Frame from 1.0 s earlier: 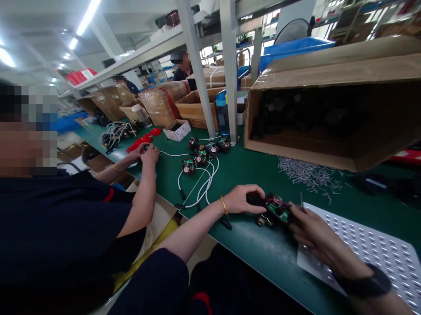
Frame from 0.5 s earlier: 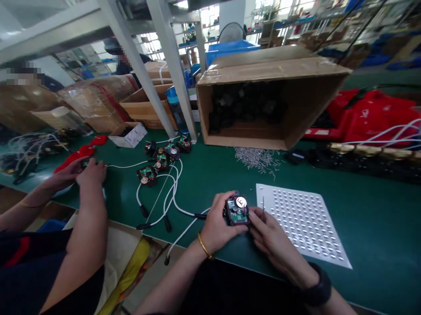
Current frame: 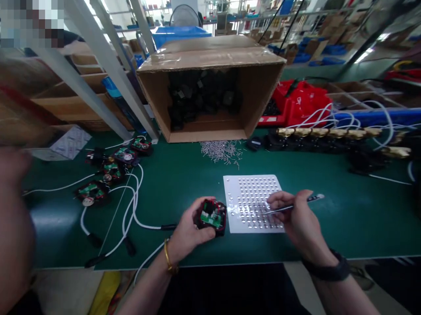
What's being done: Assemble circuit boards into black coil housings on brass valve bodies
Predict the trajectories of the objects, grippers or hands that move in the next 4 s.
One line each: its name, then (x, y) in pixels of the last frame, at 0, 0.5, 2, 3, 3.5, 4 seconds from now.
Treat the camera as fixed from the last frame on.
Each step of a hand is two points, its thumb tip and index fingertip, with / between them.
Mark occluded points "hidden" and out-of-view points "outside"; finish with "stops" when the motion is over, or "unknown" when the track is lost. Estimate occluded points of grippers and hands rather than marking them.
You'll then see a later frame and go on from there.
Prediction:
black valve housing with circuit board, brass body and white cable: (212, 216) (237, 222) (214, 205) (212, 205) (212, 202) (209, 198)
black tweezers: (296, 204) (272, 202) (249, 204) (247, 203) (246, 201) (274, 227)
left hand: (219, 229)/(214, 198) (246, 234)/(243, 198) (223, 222)/(207, 191) (223, 221)/(205, 190) (223, 220)/(205, 189) (213, 210)/(211, 200)
right hand: (296, 186)/(268, 202) (253, 194)/(252, 196) (238, 202)/(238, 203) (231, 201)/(234, 201) (232, 200)/(234, 200) (250, 199)/(246, 197)

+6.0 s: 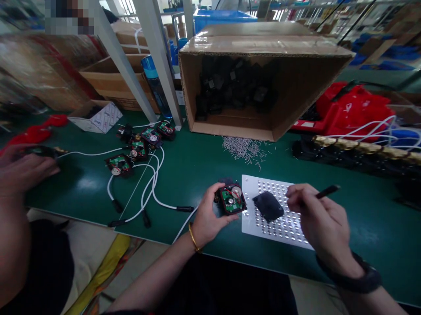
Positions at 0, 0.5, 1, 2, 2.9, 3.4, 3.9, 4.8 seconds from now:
black valve housing with circuit board, brass body and white cable: (232, 199) (232, 199) (233, 199) (230, 197) (244, 208) (227, 205) (225, 208) (243, 189)
black tweezers: hidden (269, 178) (259, 178) hidden hidden (257, 208) (253, 211) (271, 199)
black plastic housing cover: (268, 207) (268, 207) (268, 207) (266, 206) (253, 207) (234, 207) (230, 210) (249, 191)
left hand: (237, 219)/(224, 186) (237, 219)/(227, 184) (238, 219)/(228, 184) (235, 215)/(223, 183) (250, 220)/(248, 190) (231, 216)/(223, 182) (225, 197)/(227, 188) (202, 158)/(203, 148)

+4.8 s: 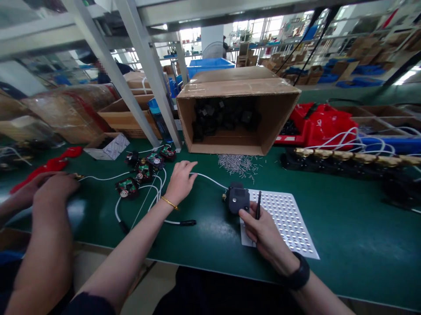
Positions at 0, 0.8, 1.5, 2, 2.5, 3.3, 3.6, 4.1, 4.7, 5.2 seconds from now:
black valve housing with circuit board, brass body and white cable: (236, 199) (236, 202) (237, 206) (235, 206) (237, 206) (242, 207) stops
black tweezers: (259, 206) (256, 210) (249, 211) (256, 215) (320, 209) (281, 209) (282, 211) (285, 222) (300, 209) (276, 205)
black plastic housing cover: (239, 200) (237, 204) (241, 209) (244, 213) (271, 207) stops
left hand: (199, 175)/(200, 166) (239, 220)/(234, 190) (240, 223)/(237, 194) (242, 224)/(239, 195) (244, 226)/(237, 194) (249, 227)/(242, 195) stops
right hand: (238, 209)/(239, 205) (237, 213)/(238, 205) (241, 218)/(238, 193) (247, 219)/(248, 196) (303, 205)/(288, 210) (260, 207)/(258, 204) (260, 209)/(257, 204) (260, 215)/(257, 208) (275, 208)/(275, 204) (252, 206)/(252, 207)

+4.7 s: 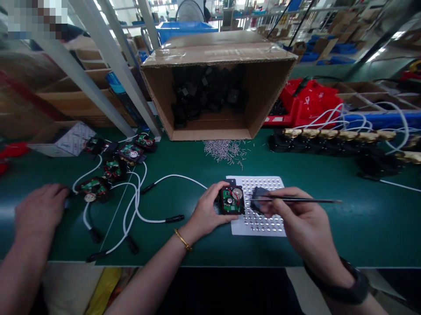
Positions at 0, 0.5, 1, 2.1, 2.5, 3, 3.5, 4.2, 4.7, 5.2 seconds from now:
black valve housing with circuit board, brass body and white cable: (232, 199) (231, 201) (232, 201) (226, 197) (228, 195) (211, 199) (236, 235) (239, 235) (222, 204) (224, 204)
black tweezers: (296, 199) (271, 198) (275, 204) (263, 215) (302, 188) (250, 263) (285, 210) (279, 209) (281, 211) (262, 208)
left hand: (238, 220)/(229, 186) (238, 222)/(229, 186) (240, 222)/(233, 186) (239, 214)/(231, 182) (236, 211)/(220, 178) (214, 212)/(208, 185) (243, 256)/(245, 233) (245, 248)/(248, 232) (233, 228)/(218, 190) (236, 226)/(218, 191)
right hand: (268, 200)/(268, 195) (244, 201)/(243, 203) (244, 204)/(243, 206) (237, 203)/(227, 199) (266, 186)/(263, 184) (240, 234)/(229, 225) (261, 202)/(263, 205) (257, 202)/(257, 206) (266, 204)/(267, 203) (251, 203)/(252, 205)

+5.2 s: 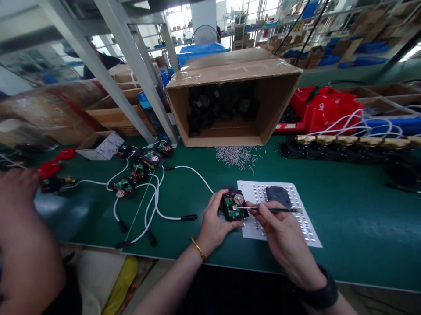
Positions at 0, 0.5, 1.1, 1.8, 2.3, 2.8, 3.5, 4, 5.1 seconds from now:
black valve housing with circuit board, brass body and white cable: (234, 205) (234, 206) (234, 205) (233, 204) (232, 204) (242, 214) (228, 213) (228, 214) (233, 200)
black tweezers: (271, 209) (271, 210) (270, 211) (260, 236) (263, 212) (265, 195) (247, 213) (249, 213) (254, 167)
black plastic housing cover: (278, 196) (278, 196) (278, 196) (278, 196) (275, 198) (259, 207) (233, 214) (231, 217) (231, 210)
left hand: (246, 226)/(228, 192) (246, 225)/(228, 192) (245, 225)/(227, 191) (244, 221)/(227, 191) (241, 221)/(226, 190) (253, 233)/(240, 198) (237, 235)/(224, 199) (229, 237)/(219, 196) (234, 164)/(230, 165)
right hand: (260, 204)/(261, 207) (259, 205)/(261, 207) (257, 205)/(259, 207) (248, 225)/(246, 222) (274, 197)/(286, 183) (263, 202)/(257, 195) (231, 219)/(230, 210) (228, 222)/(230, 209) (257, 174)/(255, 174)

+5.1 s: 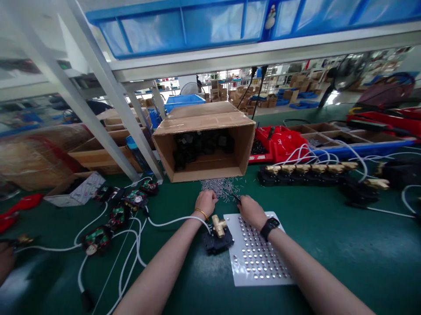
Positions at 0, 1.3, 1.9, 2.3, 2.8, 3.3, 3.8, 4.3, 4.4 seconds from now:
black tweezers: (237, 199) (231, 234) hidden hidden hidden (238, 252) (236, 191) (255, 231) (254, 234)
left hand: (218, 198)/(215, 198) (195, 220)/(191, 221) (204, 230)/(202, 230) (209, 235)/(206, 235) unknown
right hand: (240, 206)/(239, 207) (235, 240)/(225, 239) (234, 200)/(235, 196) (238, 200)/(240, 195) (241, 196)/(243, 194) (224, 264)/(226, 261) (232, 192)/(235, 192) (240, 241)/(241, 240) (239, 242)/(240, 240)

